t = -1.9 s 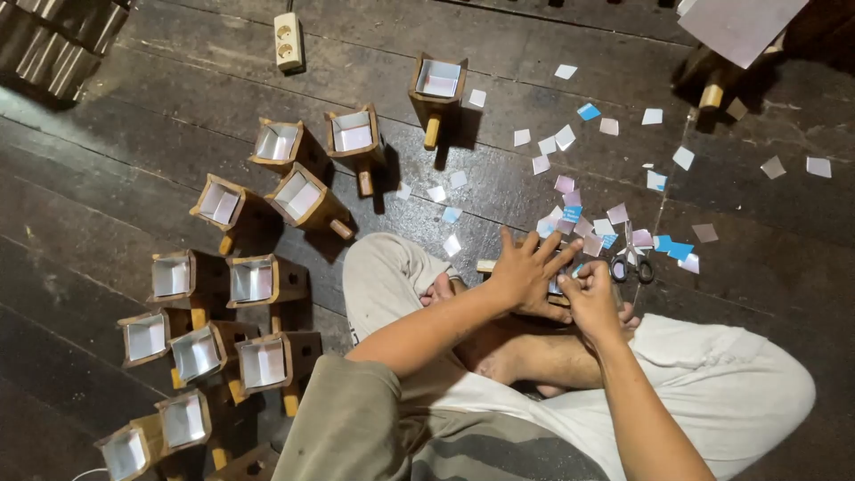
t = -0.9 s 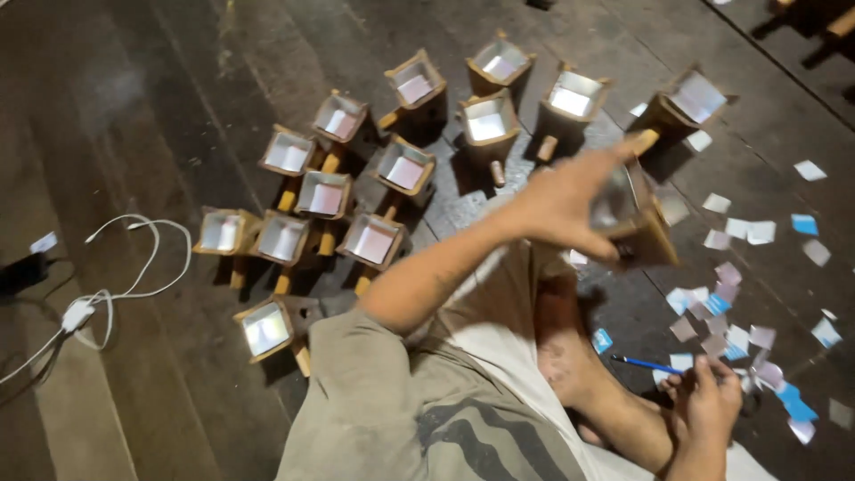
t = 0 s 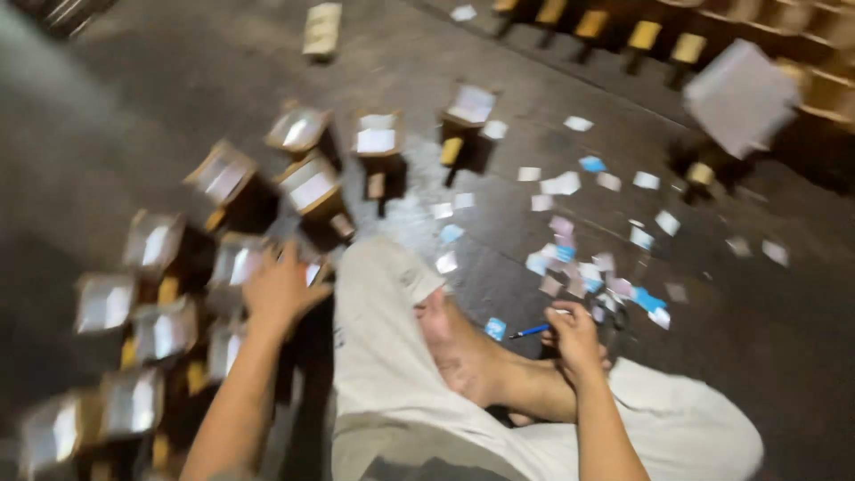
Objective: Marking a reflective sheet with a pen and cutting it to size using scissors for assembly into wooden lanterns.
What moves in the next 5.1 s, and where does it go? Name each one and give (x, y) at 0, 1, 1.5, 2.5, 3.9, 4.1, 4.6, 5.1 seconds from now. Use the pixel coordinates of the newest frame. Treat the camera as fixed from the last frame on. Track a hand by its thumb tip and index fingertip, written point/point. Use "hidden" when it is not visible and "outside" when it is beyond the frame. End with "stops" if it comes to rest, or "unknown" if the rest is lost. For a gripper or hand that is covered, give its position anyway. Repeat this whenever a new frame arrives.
unlined wooden lantern: (708, 156) (708, 156) (726, 139) (558, 283) (542, 299) (545, 289) (544, 264) (536, 279)
creased reflective sheet: (737, 94) (737, 94) (765, 69) (588, 228) (555, 269) (552, 270) (538, 302) (524, 322)
stack of pinkish reflective sheets: (744, 100) (744, 100) (773, 84) (597, 231) (701, 297) stops
left hand: (324, 292)/(291, 247) (535, 204)/(529, 159) (764, 53)/(744, 27) (586, 222)/(573, 192) (546, 254)/(541, 210) (546, 255)/(540, 214) (528, 278)/(519, 246) (516, 280)/(509, 252)
right hand: (550, 311)/(555, 306) (795, 146)/(813, 158) (821, 80)/(809, 77) (616, 226)/(624, 222) (695, 285)/(730, 285) (585, 262)/(610, 244) (560, 290)/(593, 272) (575, 295)/(588, 286)

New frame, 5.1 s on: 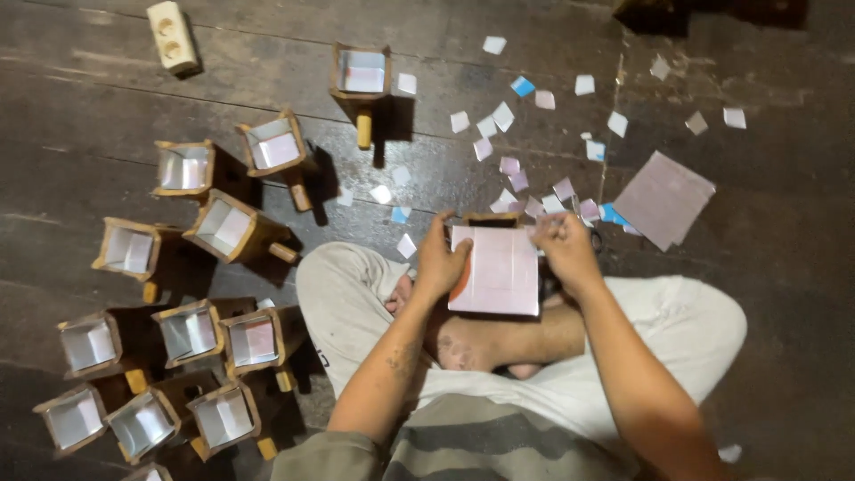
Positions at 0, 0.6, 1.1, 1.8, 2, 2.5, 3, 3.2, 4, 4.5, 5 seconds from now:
blue pen: hidden hidden hidden (575, 209) (554, 221) (572, 213) (575, 213) (574, 215) (569, 208) stops
left hand: (467, 241)/(452, 213) (468, 241)/(456, 217) (467, 242)/(457, 221) (464, 235)/(457, 221) (462, 234)/(457, 220) (466, 234)/(463, 225) (467, 233)/(464, 221) (467, 237)/(463, 223) (469, 240)/(466, 227) stops
right hand: (531, 233)/(542, 218) (555, 252)/(550, 254) (542, 249)/(543, 247) (554, 234)/(551, 227) (518, 235)/(525, 220) (524, 240)/(532, 226) (533, 236)/(538, 225) stops

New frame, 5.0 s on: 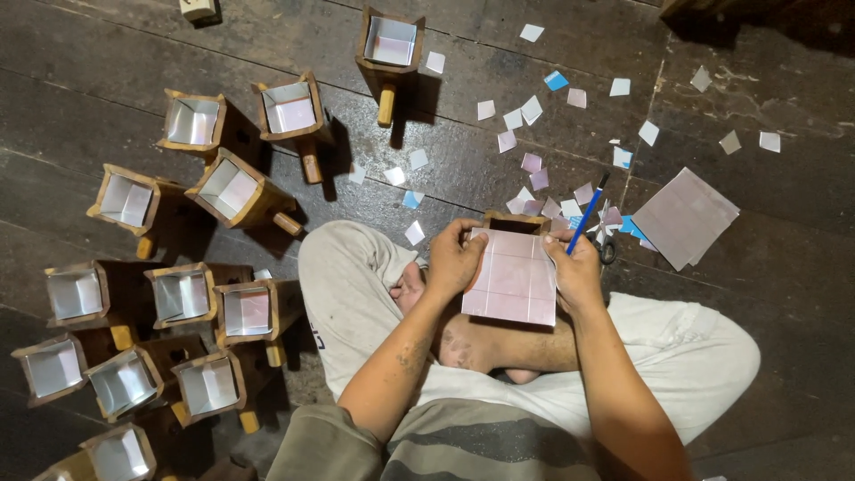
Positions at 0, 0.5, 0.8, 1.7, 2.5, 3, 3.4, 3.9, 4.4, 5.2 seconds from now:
blue pen: (586, 216) (637, 232) (621, 232) (545, 241) (544, 240) (547, 240) (545, 239) (546, 239) (597, 253) (602, 264)
right hand: (549, 239)/(554, 235) (619, 232)/(602, 242) (586, 220)/(573, 223) (505, 236)/(512, 232) (505, 233)/(511, 234) (504, 234)/(509, 234) (505, 234)/(510, 235) (506, 235)/(513, 235) (546, 237)/(558, 239) (557, 243)/(566, 248)

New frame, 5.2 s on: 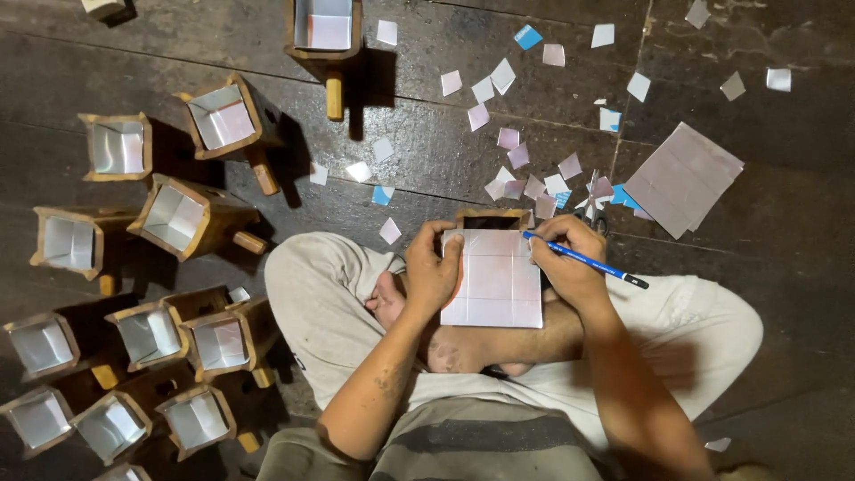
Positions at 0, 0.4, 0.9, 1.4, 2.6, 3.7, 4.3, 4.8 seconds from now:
unlined wooden lantern: (493, 222) (494, 221) (494, 221) (494, 216) (491, 217) (481, 267) (472, 261) (480, 246)
creased reflective sheet: (493, 278) (492, 277) (492, 277) (493, 273) (491, 273) (564, 271) (543, 273) (526, 283)
blue pen: (583, 259) (580, 257) (578, 255) (572, 246) (549, 236) (689, 337) (655, 296) (629, 274)
left hand: (457, 239)/(454, 228) (459, 239)/(456, 226) (460, 238)/(456, 227) (458, 235)/(456, 223) (461, 234)/(460, 221) (472, 228)/(470, 190) (447, 247)/(455, 217) (458, 256)/(455, 211)
right hand: (534, 239)/(543, 245) (533, 242)/(543, 248) (532, 244)/(541, 248) (526, 230)/(538, 233) (501, 233)/(510, 239) (639, 273)/(645, 268) (610, 250)/(599, 246) (575, 242)/(579, 241)

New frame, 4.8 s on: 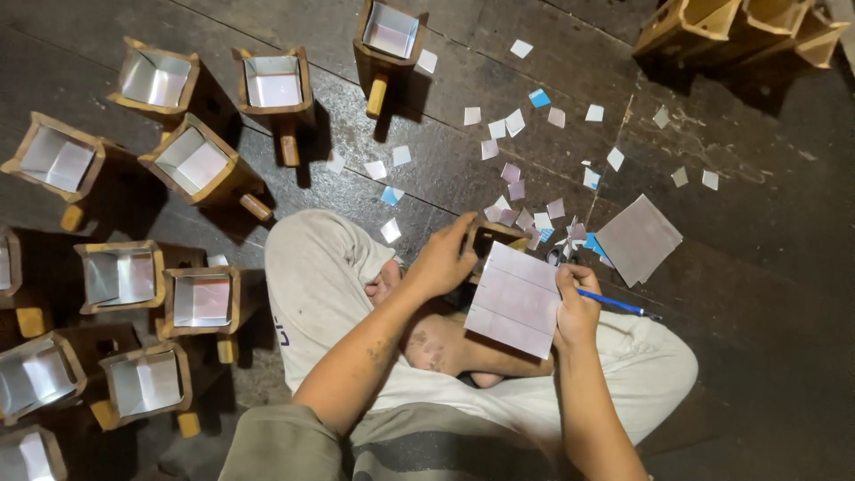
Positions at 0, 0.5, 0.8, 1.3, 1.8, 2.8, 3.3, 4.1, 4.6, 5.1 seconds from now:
unlined wooden lantern: (494, 247) (503, 242) (503, 240) (501, 236) (499, 234) (499, 264) (498, 252) (494, 246) (502, 247) (504, 242)
creased reflective sheet: (516, 299) (495, 292) (491, 290) (489, 287) (487, 284) (486, 295) (484, 281) (485, 297) (490, 296) (492, 292)
blue pen: (609, 302) (576, 276) (574, 282) (570, 281) (566, 276) hidden hidden (560, 286) stops
left hand: (471, 254)/(473, 215) (482, 253)/(469, 224) (472, 259)/(470, 234) (468, 250)/(465, 234) (468, 247)/(462, 241) (471, 275)/(471, 256) (472, 264)/(466, 240) (465, 258)/(461, 241) (469, 255)/(466, 246) (469, 249)/(469, 244)
right hand: (566, 268)/(568, 268) (528, 257)/(531, 257) (530, 256)/(531, 252) stops

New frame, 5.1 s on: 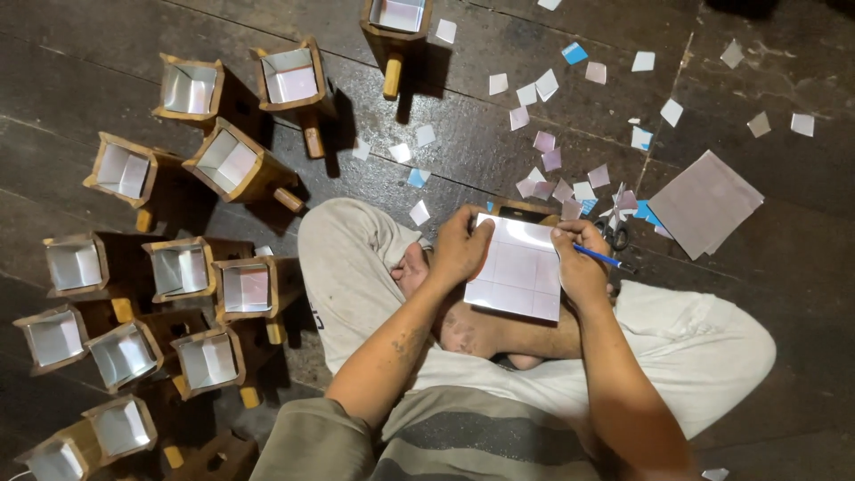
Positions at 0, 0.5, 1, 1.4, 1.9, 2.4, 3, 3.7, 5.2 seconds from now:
blue pen: (598, 257) (599, 261) (599, 258) (651, 254) (559, 236) (555, 236) (554, 233) (577, 236) (605, 240)
right hand: (554, 231)/(554, 226) (553, 231)/(555, 227) (556, 233)/(557, 228) (660, 222)/(627, 209) (513, 226)/(522, 226) (510, 225)/(520, 228) (509, 225)/(518, 229) (527, 220)/(532, 223) (554, 233)/(560, 235)

